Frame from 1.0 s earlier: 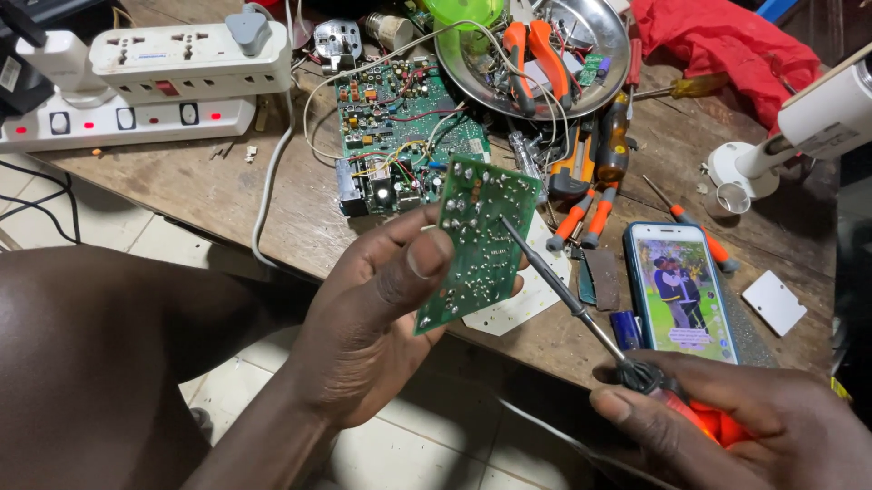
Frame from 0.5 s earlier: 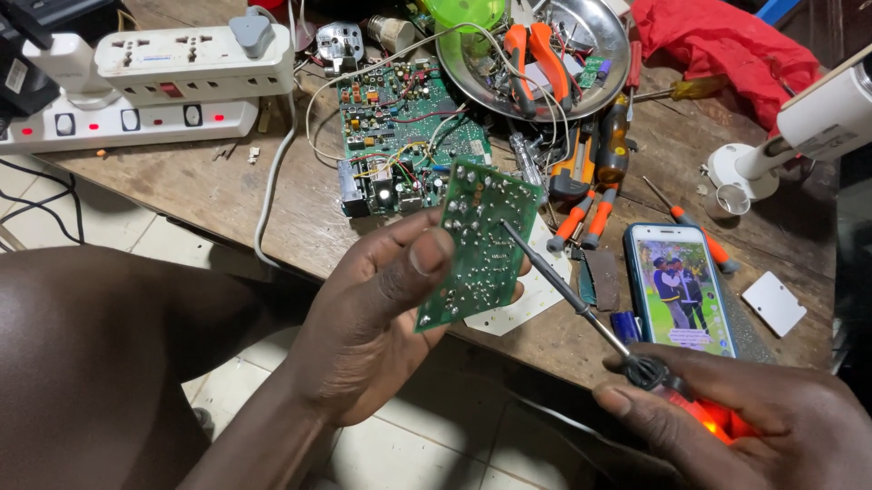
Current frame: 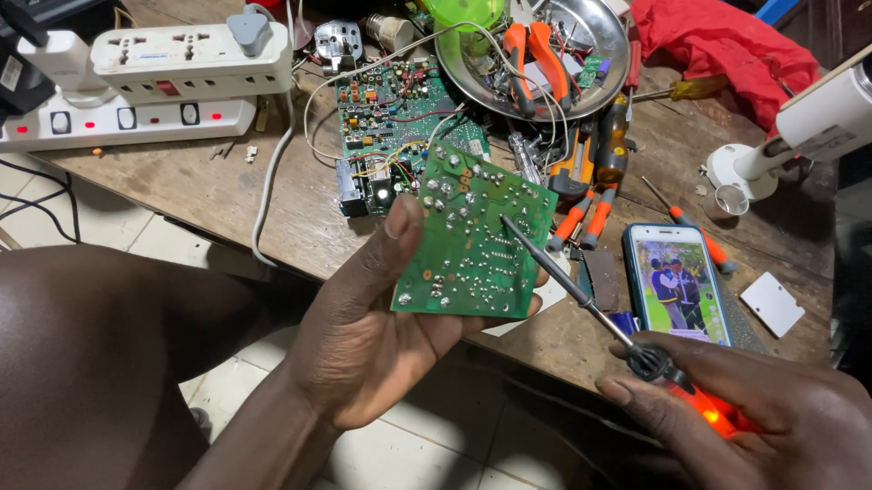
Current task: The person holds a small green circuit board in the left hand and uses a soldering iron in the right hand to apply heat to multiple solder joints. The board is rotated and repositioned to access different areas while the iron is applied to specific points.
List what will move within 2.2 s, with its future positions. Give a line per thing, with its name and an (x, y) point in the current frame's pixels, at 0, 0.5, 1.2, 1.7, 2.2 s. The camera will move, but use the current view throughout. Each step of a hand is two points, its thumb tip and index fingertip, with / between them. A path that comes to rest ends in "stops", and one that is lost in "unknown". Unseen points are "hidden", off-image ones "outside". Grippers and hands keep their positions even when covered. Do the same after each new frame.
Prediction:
small green circuit board: (474, 238) (485, 247) stops
left hand: (407, 214)/(472, 198) (449, 247)/(485, 225) (444, 250)/(496, 216) (454, 255)/(476, 218) (453, 249)/(491, 219)
right hand: (620, 386)/(635, 345) (623, 390)/(637, 349) (606, 404)/(614, 359) (622, 391)/(635, 347) (613, 396)/(621, 358)

